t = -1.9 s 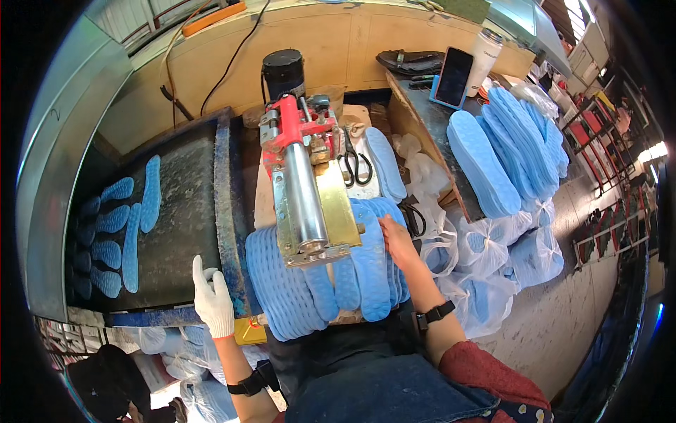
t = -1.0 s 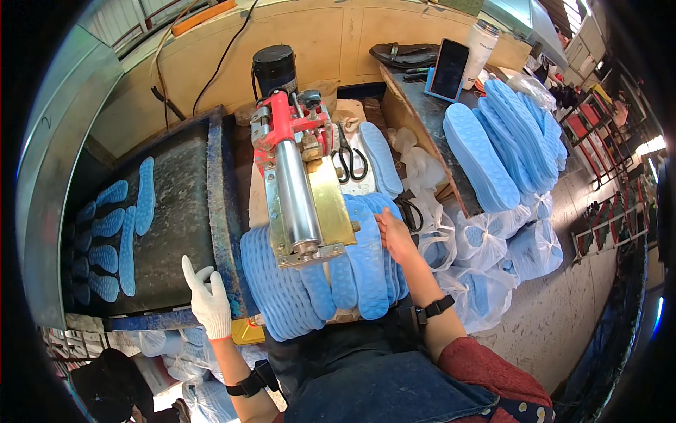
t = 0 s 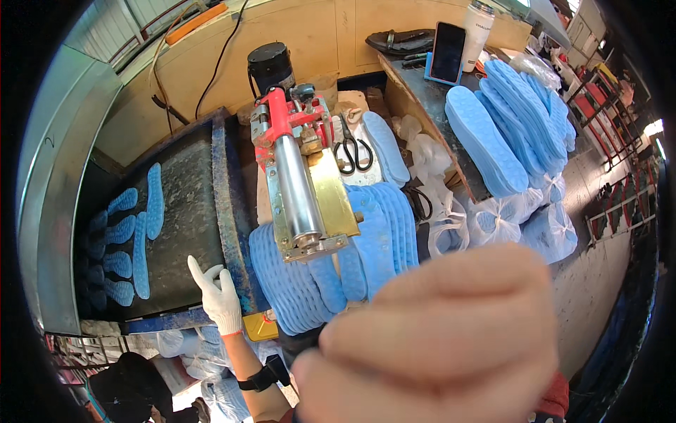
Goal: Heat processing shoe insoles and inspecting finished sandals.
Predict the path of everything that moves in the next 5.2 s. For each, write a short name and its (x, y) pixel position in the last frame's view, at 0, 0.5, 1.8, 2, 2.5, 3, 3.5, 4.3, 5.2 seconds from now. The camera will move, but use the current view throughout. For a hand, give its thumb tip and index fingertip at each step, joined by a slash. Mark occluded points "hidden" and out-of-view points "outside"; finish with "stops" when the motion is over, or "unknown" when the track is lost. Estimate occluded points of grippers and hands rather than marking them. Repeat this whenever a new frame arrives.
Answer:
left hand: (222, 272)/(189, 259) (224, 271)/(190, 255) (237, 269)/(209, 253) (236, 270)/(207, 255) (237, 266)/(213, 251) (239, 264)/(213, 249) (240, 263)/(215, 249) (238, 263)/(214, 248) (218, 273)/(200, 257)
right hand: (341, 400)/(335, 388) outside (394, 222)/(400, 217) (393, 220)/(399, 215) (399, 216)/(402, 204) (430, 209)/(418, 188) (422, 183)/(416, 165) (419, 169)/(416, 153) (422, 198)/(418, 203)

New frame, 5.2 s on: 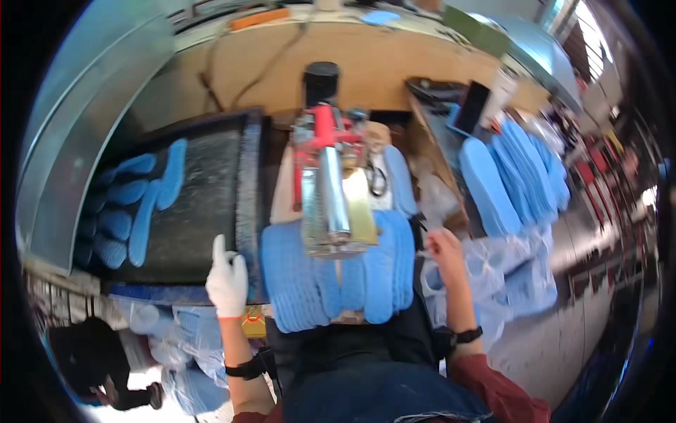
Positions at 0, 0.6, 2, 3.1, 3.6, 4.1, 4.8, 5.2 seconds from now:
left hand: (241, 254)/(227, 234) (261, 254)/(250, 235) (270, 247)/(261, 236) stops
right hand: (438, 233)/(433, 237) (415, 243)/(415, 244) (409, 236)/(411, 229) stops

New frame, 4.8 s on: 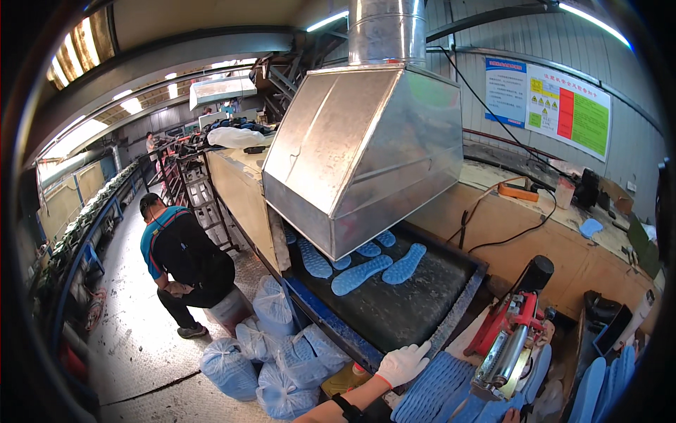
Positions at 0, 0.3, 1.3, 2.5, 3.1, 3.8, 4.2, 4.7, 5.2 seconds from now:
left hand: (426, 361)/(428, 344) (427, 358)/(427, 344) (423, 357)/(423, 342) (422, 357)/(423, 335) (409, 360)/(412, 345) outside outside outside (126, 413)/(129, 417)
right hand: (501, 415)/(509, 410) (505, 413)/(510, 410) (505, 413)/(504, 414) (509, 413)/(507, 413) (574, 370)/(565, 374) (505, 380)/(499, 382) (329, 422)/(327, 420) (138, 381)/(144, 382) (98, 302)/(102, 304)

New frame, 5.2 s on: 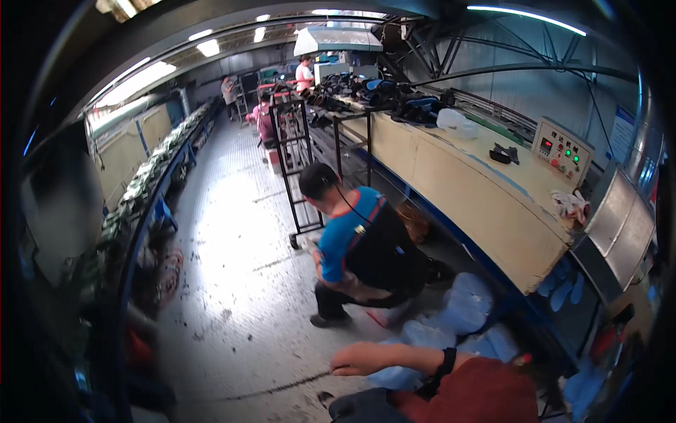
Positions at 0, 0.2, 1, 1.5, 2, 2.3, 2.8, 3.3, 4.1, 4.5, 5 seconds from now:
black slide sandal with crossed straps: hidden hidden hidden hidden hidden hidden (439, 106) (439, 106) (447, 84) (432, 73) (449, 89)
left hand: outside (276, 386)/(273, 385) (183, 265)/(184, 266) (235, 212)/(237, 211) (317, 126)/(321, 123) (334, 111)/(337, 107) (339, 115)/(343, 116) (334, 114)/(335, 117) stops
right hand: (336, 376)/(337, 372) (281, 340)/(285, 338) (244, 223)/(247, 224) (274, 159)/(276, 159) (310, 127)/(314, 128) (331, 103)/(334, 105) (406, 76)/(409, 77) (436, 88)/(439, 89) (460, 82)/(458, 79) (445, 70)/(442, 65) (460, 83)/(459, 80)

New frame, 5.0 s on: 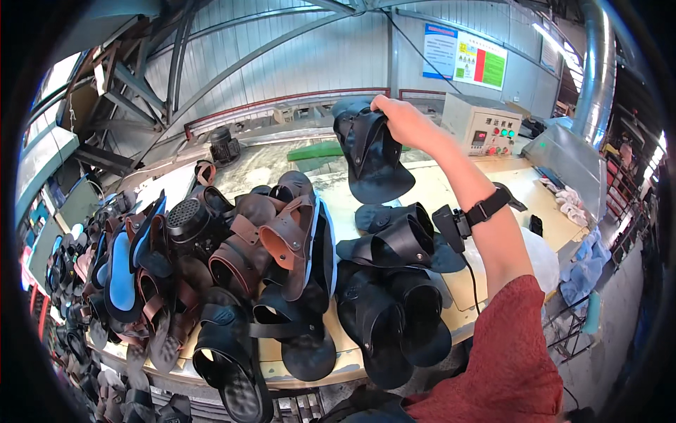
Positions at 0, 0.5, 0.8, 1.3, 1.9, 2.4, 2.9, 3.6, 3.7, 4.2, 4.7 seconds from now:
black slide sandal with crossed straps: (370, 150) (358, 176) (358, 198) (358, 198) (358, 198) (358, 198) hidden hidden hidden hidden hidden
black slide sandal with emblem strap: hidden (261, 190) (261, 190) (253, 182) (244, 171) (249, 121) (222, 394) outside outside outside outside
right hand: (389, 118)/(376, 108) (368, 147)/(356, 140) (337, 180)/(323, 166) (252, 195)/(251, 191) (251, 154)/(252, 146) (268, 79)/(275, 84) (270, 382)/(248, 359) outside outside outside unknown

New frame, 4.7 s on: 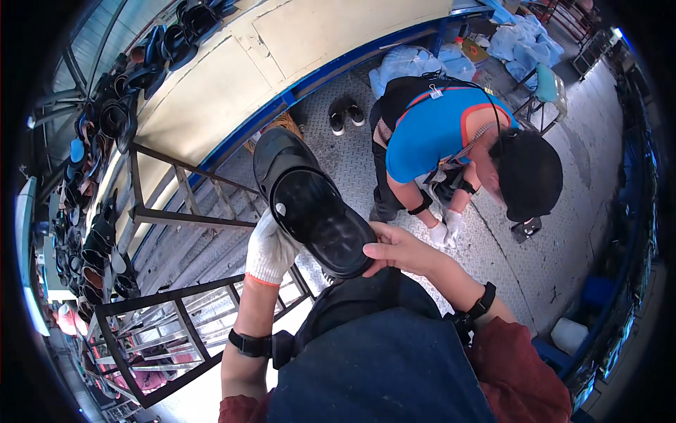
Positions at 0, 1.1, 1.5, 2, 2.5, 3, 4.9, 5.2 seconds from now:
black slide sandal with emblem strap: (311, 203) (386, 213) (394, 215) (394, 210) (384, 207) (358, 191) (150, 201) (161, 203)
left hand: (278, 207)/(288, 195) (264, 300)/(267, 297) (266, 297)/(268, 294) (265, 298)/(267, 295) (267, 300)/(269, 297) (273, 246)/(276, 240) (194, 265)/(187, 232) (180, 266)/(170, 232)
right hand: (364, 247)/(348, 234) (422, 254)/(416, 234) (429, 258)/(417, 242) (427, 257)/(413, 240) (418, 256)/(403, 238) (403, 241)/(378, 228) (148, 203)/(138, 146) (168, 174)/(160, 154)

